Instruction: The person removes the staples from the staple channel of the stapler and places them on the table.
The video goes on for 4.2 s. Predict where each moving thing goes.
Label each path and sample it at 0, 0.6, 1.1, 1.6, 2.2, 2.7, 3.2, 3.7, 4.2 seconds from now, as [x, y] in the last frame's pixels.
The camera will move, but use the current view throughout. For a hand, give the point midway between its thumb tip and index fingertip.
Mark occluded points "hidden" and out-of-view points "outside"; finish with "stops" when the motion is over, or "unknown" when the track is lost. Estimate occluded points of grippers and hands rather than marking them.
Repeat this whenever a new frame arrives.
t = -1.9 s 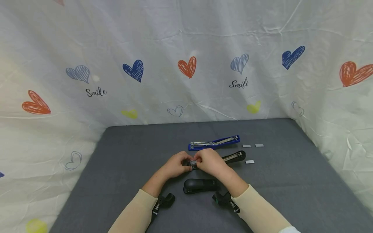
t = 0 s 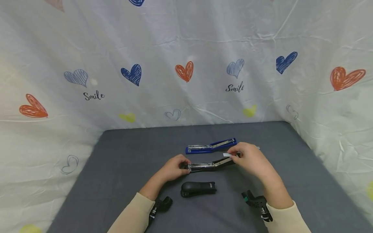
silver staple strip: [227, 155] [247, 151] [259, 157] [260, 164] stops
black stapler: [198, 188] [198, 188] [198, 188] [198, 188] [198, 188] [198, 188] [198, 188] [198, 188] [191, 189]
right hand: [228, 156] [248, 152] [260, 159] [261, 165] [258, 156] [243, 153] [215, 166] [192, 184] [190, 188]

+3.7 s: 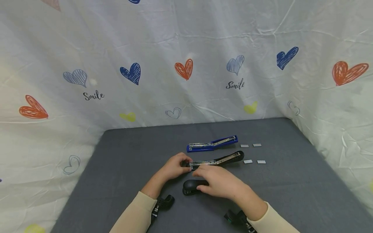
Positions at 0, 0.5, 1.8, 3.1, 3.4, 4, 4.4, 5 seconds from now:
black stapler: [196, 186] [192, 187] [199, 181] [215, 181] [214, 181] [206, 185] stops
left hand: [191, 165] [190, 165] [190, 188] stops
right hand: [194, 182] [191, 186] [197, 178] [241, 178] [231, 175] [208, 185] [206, 187] [202, 181]

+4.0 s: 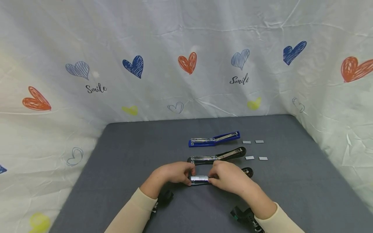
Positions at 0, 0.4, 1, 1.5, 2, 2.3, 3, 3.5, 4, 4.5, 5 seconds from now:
silver staple strip: [203, 178] [203, 178] [202, 177] [203, 177] [208, 172] [218, 171] [246, 165] [258, 168] [255, 174] stops
right hand: [209, 181] [207, 183] [204, 176] [204, 178] [209, 174] [221, 172] [247, 168] [261, 171] [260, 176] [258, 176] [258, 166]

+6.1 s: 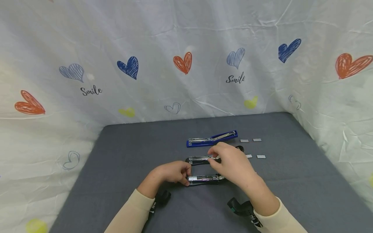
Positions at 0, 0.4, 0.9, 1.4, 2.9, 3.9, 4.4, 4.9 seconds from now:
silver staple strip: [193, 178] [193, 178] [193, 178] [192, 178] [192, 177] [216, 167] [230, 164] hidden
right hand: [208, 159] [197, 172] [199, 183] [195, 182] [194, 177] [216, 169] [231, 166] unknown

